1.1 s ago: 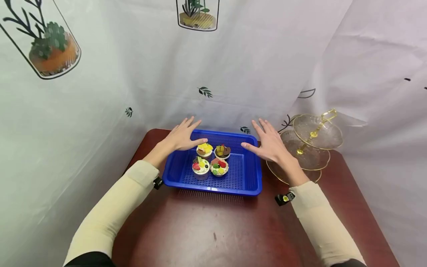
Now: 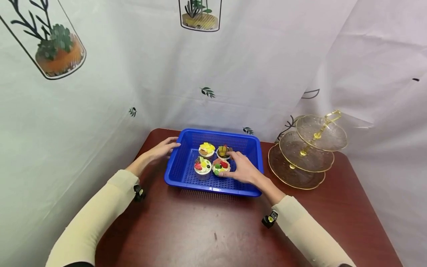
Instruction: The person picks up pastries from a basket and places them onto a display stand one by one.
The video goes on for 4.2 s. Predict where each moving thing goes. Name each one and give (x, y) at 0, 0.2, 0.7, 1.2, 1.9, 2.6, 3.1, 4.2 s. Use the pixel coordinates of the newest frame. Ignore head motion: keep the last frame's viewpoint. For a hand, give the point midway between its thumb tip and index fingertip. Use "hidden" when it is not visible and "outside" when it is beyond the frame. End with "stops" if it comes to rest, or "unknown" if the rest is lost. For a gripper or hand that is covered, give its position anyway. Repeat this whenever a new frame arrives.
cupcake with green, red and yellow fruit: (221, 168) (221, 168) (221, 168) (221, 170) (221, 170) (230, 166) (242, 167) (294, 137)
right hand: (220, 164) (219, 167) (217, 170) (218, 172) (218, 173) (228, 168) (240, 170) (294, 141)

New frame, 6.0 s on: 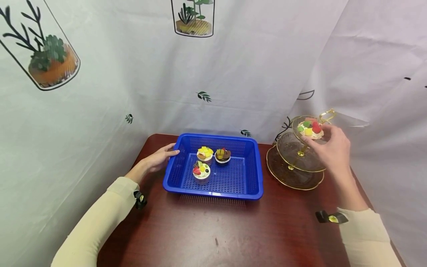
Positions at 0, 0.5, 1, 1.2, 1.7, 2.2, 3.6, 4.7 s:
right hand: (313, 132) (313, 134) (318, 128) (302, 127) (255, 135) (231, 141) (217, 147) (218, 159)

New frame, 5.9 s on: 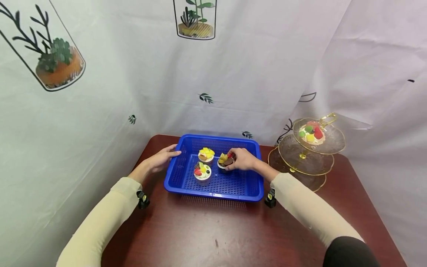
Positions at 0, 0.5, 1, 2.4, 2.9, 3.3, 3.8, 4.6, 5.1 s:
chocolate cupcake with fruit: (225, 161) (230, 157) (239, 149) (335, 127) (343, 130) (338, 132) stops
right hand: (224, 164) (228, 160) (237, 153) (345, 130) (353, 133) (343, 136) (342, 136) (347, 129) (290, 129)

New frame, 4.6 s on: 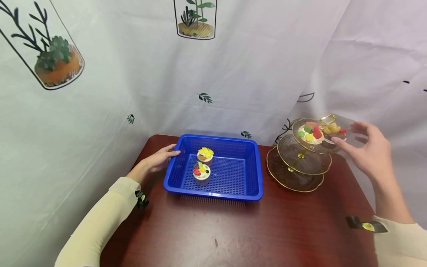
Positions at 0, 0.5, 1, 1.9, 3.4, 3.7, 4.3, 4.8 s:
white cream cupcake with berries: (202, 173) (202, 173) (202, 173) (202, 173) (206, 172) (214, 169) (244, 159) (270, 157)
right hand: (346, 129) (290, 129) (228, 148) (200, 171) (203, 173) (211, 171) (243, 162) (270, 158)

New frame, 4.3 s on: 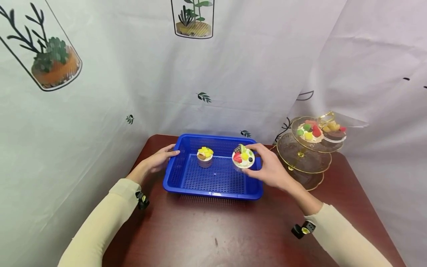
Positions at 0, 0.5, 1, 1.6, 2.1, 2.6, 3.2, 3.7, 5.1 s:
white cream cupcake with berries: (243, 159) (269, 156) (285, 156) (291, 152) (294, 146) (293, 145) (293, 147) stops
right hand: (242, 161) (269, 157) (287, 158) (294, 153) (296, 148) (294, 148) (296, 147) (298, 156) (218, 150)

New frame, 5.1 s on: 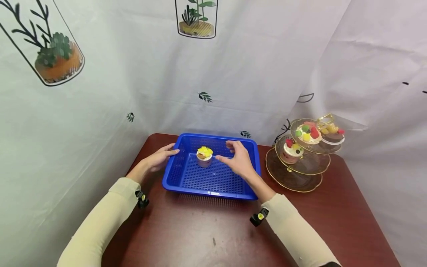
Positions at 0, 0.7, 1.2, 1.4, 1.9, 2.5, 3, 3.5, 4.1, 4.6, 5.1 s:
cupcake with yellow topping: (204, 156) (204, 156) (203, 155) (203, 155) (203, 156) (209, 159) (230, 160) (263, 160) (296, 165) (315, 166) (318, 163)
right hand: (218, 150) (201, 149) (198, 153) (198, 155) (199, 156) (205, 158) (226, 159) (261, 160) (296, 163) (318, 166) (320, 161)

